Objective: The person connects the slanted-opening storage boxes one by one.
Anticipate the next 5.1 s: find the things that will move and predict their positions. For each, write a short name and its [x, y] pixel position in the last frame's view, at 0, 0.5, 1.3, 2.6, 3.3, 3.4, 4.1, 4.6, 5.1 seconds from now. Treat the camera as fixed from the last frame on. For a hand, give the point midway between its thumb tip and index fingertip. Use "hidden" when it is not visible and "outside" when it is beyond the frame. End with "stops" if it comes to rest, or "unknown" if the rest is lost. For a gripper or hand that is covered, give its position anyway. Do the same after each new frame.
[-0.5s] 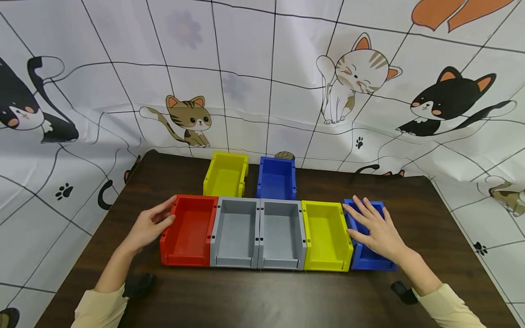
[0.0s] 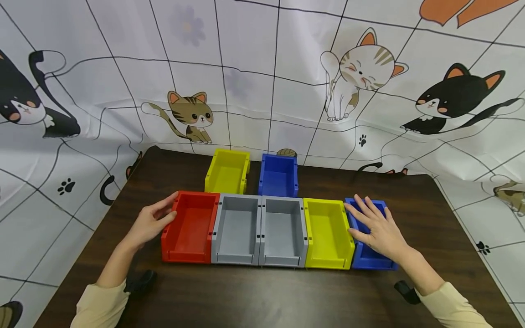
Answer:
blue storage bin: [279, 177] [279, 177] [279, 177] [279, 177] [279, 177] [280, 177] [296, 168] [322, 170] [355, 185]
left hand: [176, 203] [175, 203] [175, 202] [176, 202] [175, 202] [175, 202] [175, 203] [166, 203] [157, 202]

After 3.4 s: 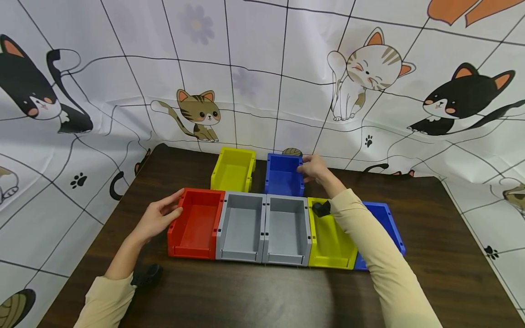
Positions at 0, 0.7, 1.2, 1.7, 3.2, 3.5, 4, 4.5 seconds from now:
blue storage bin: [285, 176] [301, 167] [327, 170] [360, 185] [404, 225] [401, 226] stops
left hand: [181, 199] [182, 199] [173, 199] [164, 198] [157, 197] stops
right hand: [296, 165] [316, 152] [340, 154] [372, 168] [412, 204] [409, 204] unknown

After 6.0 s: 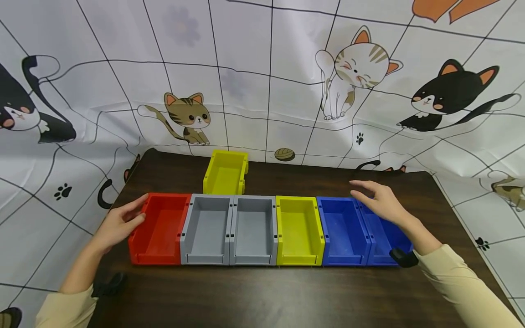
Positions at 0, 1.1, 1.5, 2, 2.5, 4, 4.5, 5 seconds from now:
yellow storage bin: [226, 174] [226, 174] [226, 174] [225, 173] [226, 173] [247, 160] [274, 160] [311, 168]
right hand: [347, 188] [276, 156] [253, 154] [243, 158] [237, 164] [261, 147] [288, 146] [326, 154]

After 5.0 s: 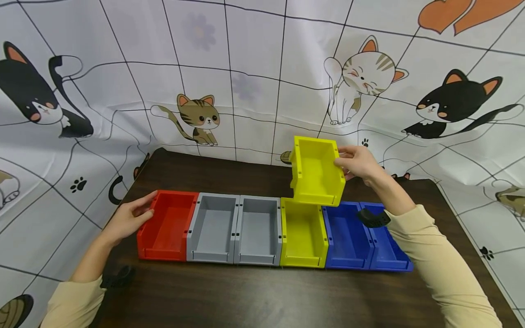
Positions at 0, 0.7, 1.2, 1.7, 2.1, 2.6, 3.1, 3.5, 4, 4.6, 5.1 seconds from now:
yellow storage bin: [317, 170] [367, 189] [413, 203] [442, 221] [445, 227] [442, 229] [441, 229] [440, 228] [440, 231] stops
right hand: [331, 157] [380, 175] [427, 188] [455, 203] [456, 209] [451, 211] [451, 211] [450, 210] [449, 212] [450, 214] [450, 217]

